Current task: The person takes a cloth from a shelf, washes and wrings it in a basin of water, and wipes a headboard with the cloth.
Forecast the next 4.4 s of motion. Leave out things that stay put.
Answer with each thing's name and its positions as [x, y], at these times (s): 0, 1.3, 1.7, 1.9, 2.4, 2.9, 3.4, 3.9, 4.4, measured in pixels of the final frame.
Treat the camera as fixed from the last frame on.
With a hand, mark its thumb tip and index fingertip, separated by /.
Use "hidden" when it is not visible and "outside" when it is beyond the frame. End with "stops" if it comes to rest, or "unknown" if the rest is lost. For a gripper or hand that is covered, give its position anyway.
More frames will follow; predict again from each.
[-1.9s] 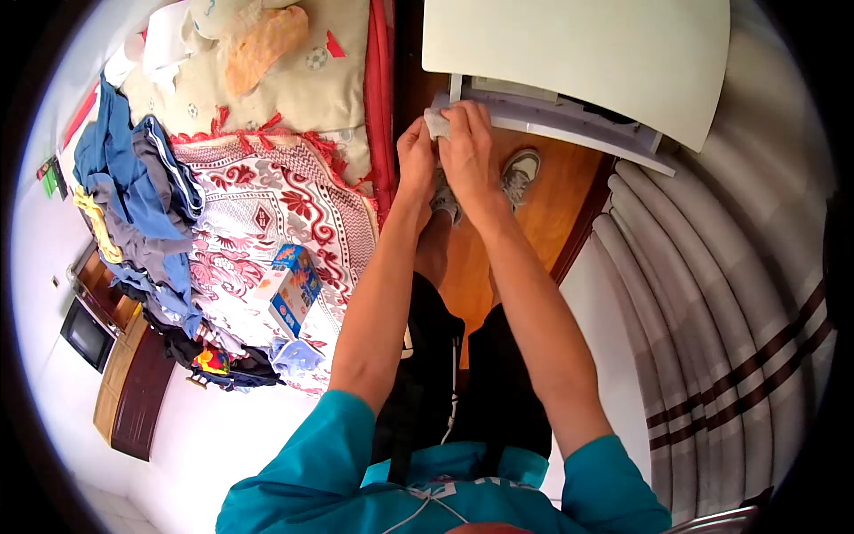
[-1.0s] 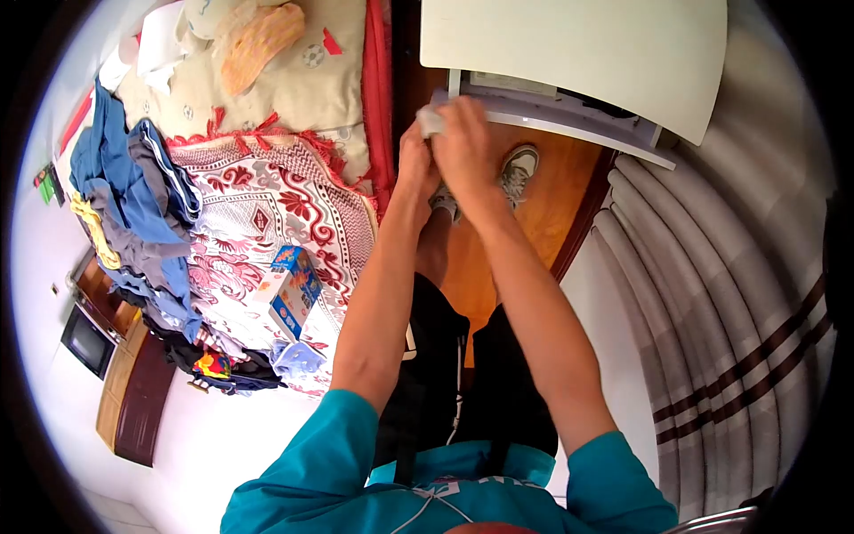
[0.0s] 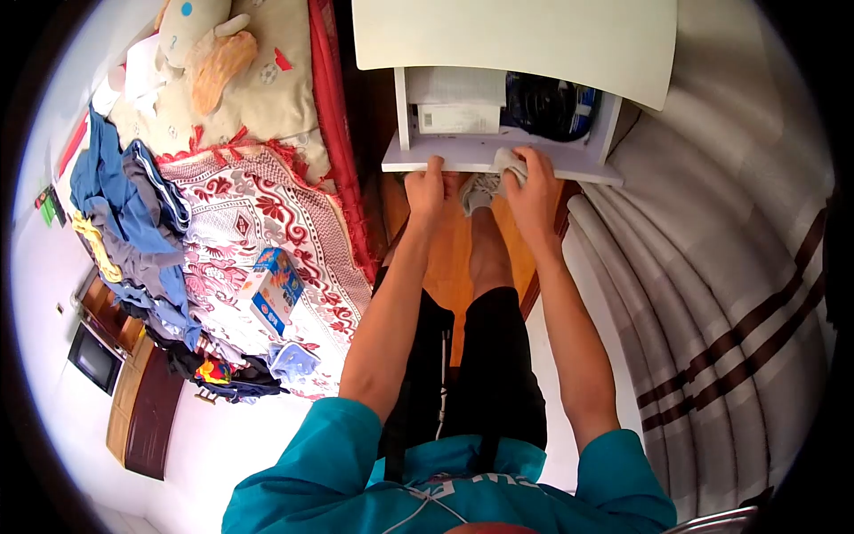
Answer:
light grey cleaning cloth: [508, 164] [415, 139] [595, 152] [604, 159] [601, 137] [606, 143] [603, 163] [608, 146] [601, 160]
left hand: [439, 155]/[452, 172] [398, 162]/[419, 177] [562, 180]/[561, 171] [589, 186]/[591, 171] [593, 185]/[588, 171] [602, 172]/[594, 154] [596, 168]/[595, 152] [601, 146]/[601, 135] [593, 166]/[584, 154]
right hand: [513, 171]/[518, 152] [429, 144]/[424, 126] [597, 161]/[601, 142] [612, 166]/[609, 148] [613, 147]/[610, 129] [615, 152]/[615, 133] [605, 169]/[607, 159] [615, 153]/[617, 146] [604, 167]/[604, 158]

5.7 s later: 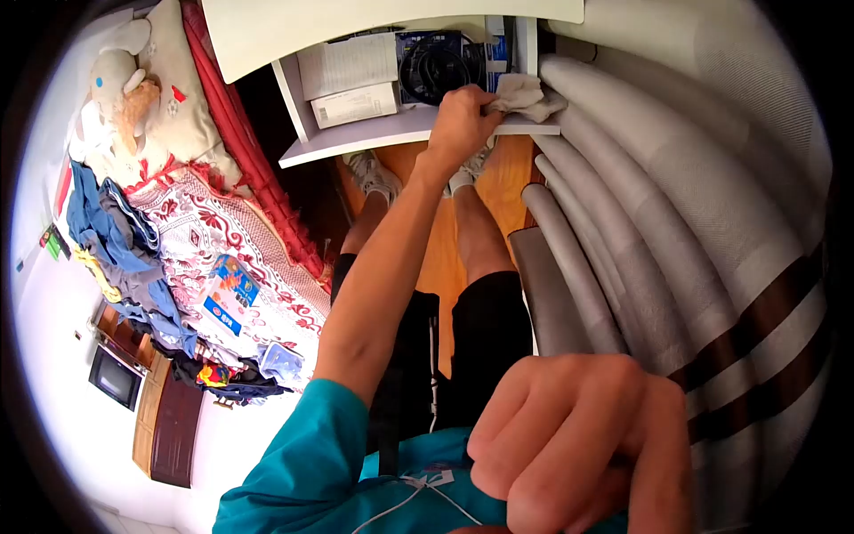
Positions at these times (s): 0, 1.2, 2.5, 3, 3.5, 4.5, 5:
light grey cleaning cloth: [524, 97] [443, 121] [397, 152] [391, 120] [393, 128] [432, 156] [436, 135]
left hand: [499, 115]/[495, 99] [430, 120]/[430, 104] [383, 162]/[380, 156] [383, 151]/[377, 125] [384, 160]/[382, 131] [392, 153]/[399, 133] [384, 137]/[397, 120]
right hand: [527, 361]/[479, 302] [439, 140]/[450, 124] [402, 162]/[403, 143] [405, 137]/[399, 120] [405, 141]/[406, 120] [440, 162]/[450, 145] [441, 139]/[449, 124]

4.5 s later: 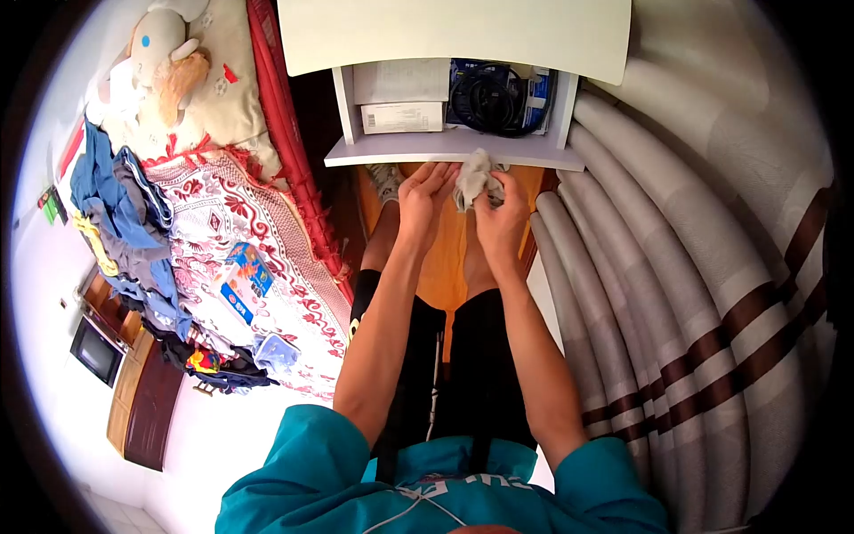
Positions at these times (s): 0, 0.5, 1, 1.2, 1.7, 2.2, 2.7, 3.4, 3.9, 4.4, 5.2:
light grey cleaning cloth: [475, 180] [479, 161] [481, 79] [478, 90] [448, 186] [357, 289] [292, 392] [332, 467] [412, 473] [415, 472] [407, 474]
white nightstand drawer: [456, 120] [456, 110] [453, 60] [453, 61] [453, 61] [453, 61] [453, 61] [453, 61] hidden hidden hidden
left hand: [440, 172]/[444, 153] [437, 157]/[446, 142] [449, 85]/[441, 53] [440, 86]/[433, 60] [446, 190]/[439, 170] [335, 295]/[340, 262] [260, 401]/[286, 372] [341, 470]/[330, 460] [412, 478]/[413, 471] [419, 473]/[417, 467] [408, 477]/[408, 471]
right hand: [481, 187]/[492, 173] [482, 165]/[492, 153] [490, 83]/[498, 73] [485, 95]/[492, 86] [458, 194]/[467, 182] [372, 302]/[383, 275] [308, 408]/[329, 392] [337, 475]/[335, 468] [412, 473]/[409, 468] [409, 476]/[407, 474] [407, 475]/[403, 473]

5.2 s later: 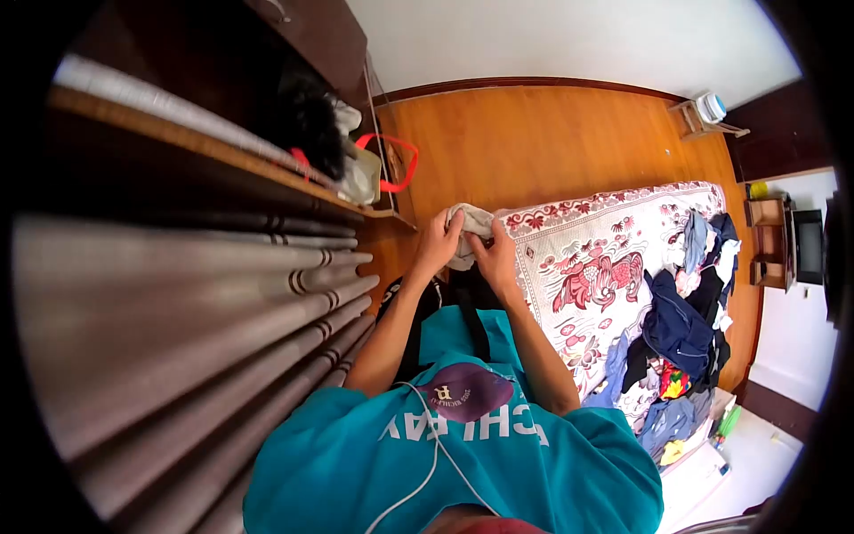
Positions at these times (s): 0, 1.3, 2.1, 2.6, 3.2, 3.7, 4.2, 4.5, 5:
light grey cleaning cloth: [468, 231] [663, 83] [741, 94] [768, 119] [783, 143] [799, 197] [799, 257] [799, 289] [790, 344]
left hand: [461, 210]/[461, 216] [664, 75]/[659, 79] unknown
right hand: [469, 233]/[481, 227] [665, 79]/[666, 86] [742, 92]/[744, 101] [769, 118]/[769, 124] [784, 142]/[784, 149] [800, 195]/[799, 204] [800, 254]/[798, 261] [800, 290]/[797, 294] [789, 347]/[787, 349]

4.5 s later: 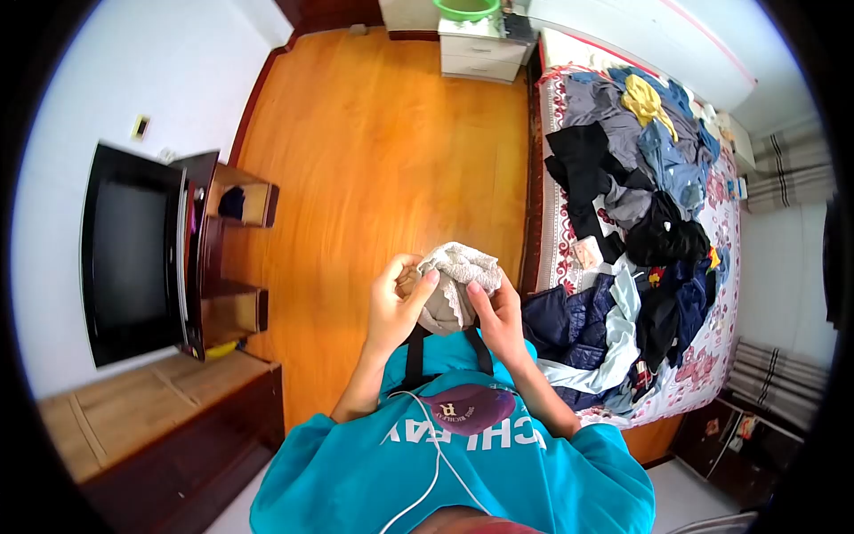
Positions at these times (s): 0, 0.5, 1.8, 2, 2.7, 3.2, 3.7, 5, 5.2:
light grey cleaning cloth: [455, 282] [510, 73] outside outside [464, 4] [463, 21] [459, 6] outside outside
left hand: [435, 273]/[429, 267] [498, 59]/[489, 65] outside outside [455, 2]/[456, 3] [450, 3]/[451, 6] [446, 12]/[444, 18] outside outside
right hand: [467, 285]/[466, 261] [525, 72]/[520, 70] outside outside [475, 9]/[477, 6] [460, 25]/[463, 19] [464, 6]/[465, 5] outside outside

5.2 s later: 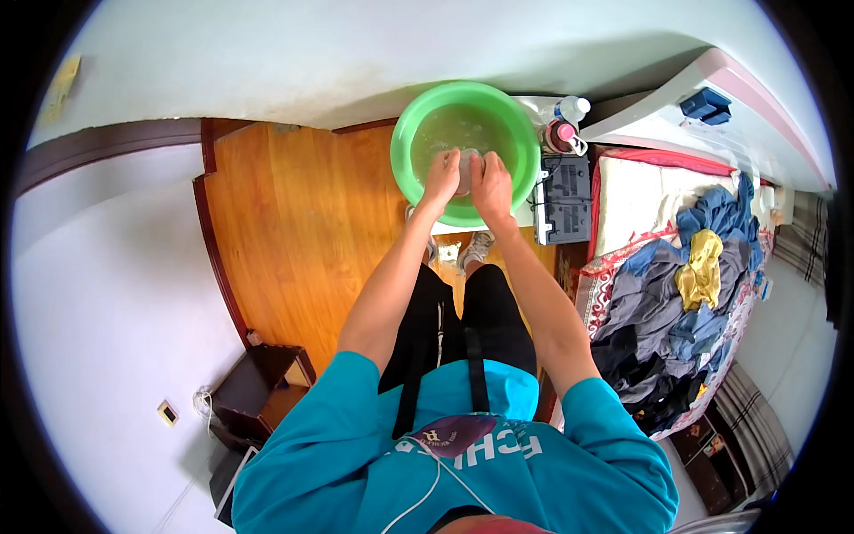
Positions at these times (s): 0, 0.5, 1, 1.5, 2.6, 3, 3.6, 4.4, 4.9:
light grey cleaning cloth: [467, 170] [464, 165] [452, 174] [451, 168] [460, 164] [452, 173] [495, 219] [630, 316] [660, 273]
left hand: [455, 154]/[462, 159] [439, 183]/[441, 185] [432, 176]/[433, 181] [440, 148]/[457, 154] [460, 140]/[464, 145] [439, 152]/[449, 157] [496, 212]/[492, 196] [622, 314]/[616, 311] [651, 272]/[645, 276]
right hand: [474, 157]/[483, 166] [471, 187]/[462, 171] [457, 180]/[459, 161] [451, 164]/[458, 153] [463, 146]/[473, 154] [460, 169]/[473, 155] [502, 236]/[514, 225] [635, 327]/[642, 318] [662, 290]/[669, 287]

